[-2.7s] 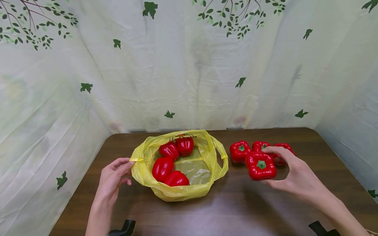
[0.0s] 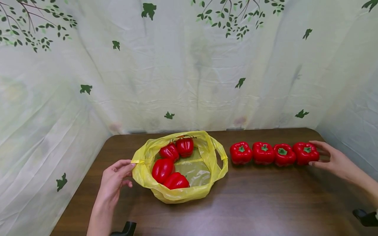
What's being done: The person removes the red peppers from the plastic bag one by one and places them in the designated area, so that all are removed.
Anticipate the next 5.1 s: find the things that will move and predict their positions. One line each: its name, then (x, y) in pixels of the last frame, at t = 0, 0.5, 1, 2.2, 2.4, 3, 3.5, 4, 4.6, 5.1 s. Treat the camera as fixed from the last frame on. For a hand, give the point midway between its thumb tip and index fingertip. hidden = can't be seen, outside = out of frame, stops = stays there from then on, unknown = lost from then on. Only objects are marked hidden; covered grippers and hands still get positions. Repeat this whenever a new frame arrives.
right hand: (302, 153) (302, 154) (303, 145) (262, 150) (253, 151) (219, 155) (190, 166) (176, 180) (173, 180) (171, 182)

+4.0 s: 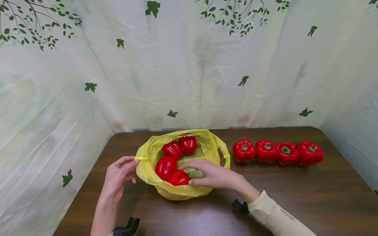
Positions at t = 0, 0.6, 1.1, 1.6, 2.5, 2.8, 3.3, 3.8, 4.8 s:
red bell pepper: (178, 178) (178, 178) (178, 180) (180, 181) (192, 169) (197, 169) (204, 169) (216, 170) (247, 177)
right hand: (179, 177) (176, 177) (174, 179) (177, 182) (184, 169) (186, 170) (196, 167) (209, 171) (239, 177)

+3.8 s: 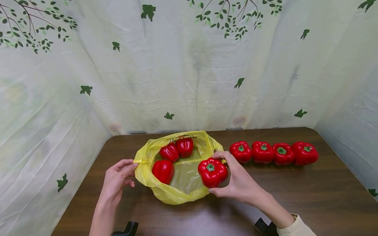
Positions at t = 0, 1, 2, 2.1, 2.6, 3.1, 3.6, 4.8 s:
red bell pepper: (213, 172) (244, 178) (247, 172) stops
right hand: (206, 173) (236, 178) (240, 171) (240, 170) (240, 169) (233, 165) (207, 168) (163, 163)

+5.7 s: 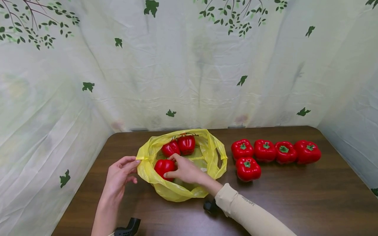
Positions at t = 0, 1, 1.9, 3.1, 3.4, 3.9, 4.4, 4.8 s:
red bell pepper: (165, 169) (177, 166) (201, 162) (268, 157) (277, 163) (278, 170) (271, 169) (271, 170)
right hand: (161, 168) (174, 163) (198, 164) (266, 160) (275, 164) (275, 171) (269, 169) (270, 170)

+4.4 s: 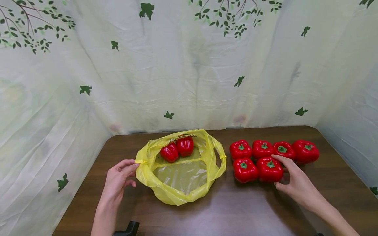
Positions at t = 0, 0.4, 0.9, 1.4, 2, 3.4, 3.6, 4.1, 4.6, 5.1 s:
red bell pepper: (184, 146) (184, 146) (184, 146) (184, 146) (184, 146) (183, 147) (182, 151) (179, 157) stops
right hand: (267, 170) (268, 170) (260, 167) (230, 161) (200, 157) (177, 144) (178, 147) (176, 155) (178, 158) (178, 154)

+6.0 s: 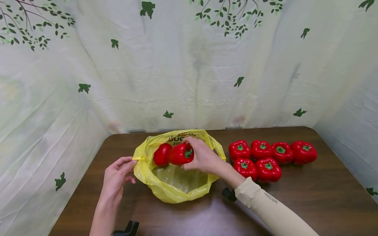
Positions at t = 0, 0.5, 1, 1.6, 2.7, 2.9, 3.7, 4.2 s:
red bell pepper: (181, 154) (187, 154) (191, 156) (200, 156) (228, 167) (236, 172) (271, 180) (290, 179)
right hand: (177, 154) (179, 154) (186, 155) (193, 156) (222, 165) (230, 169) (266, 178) (286, 177)

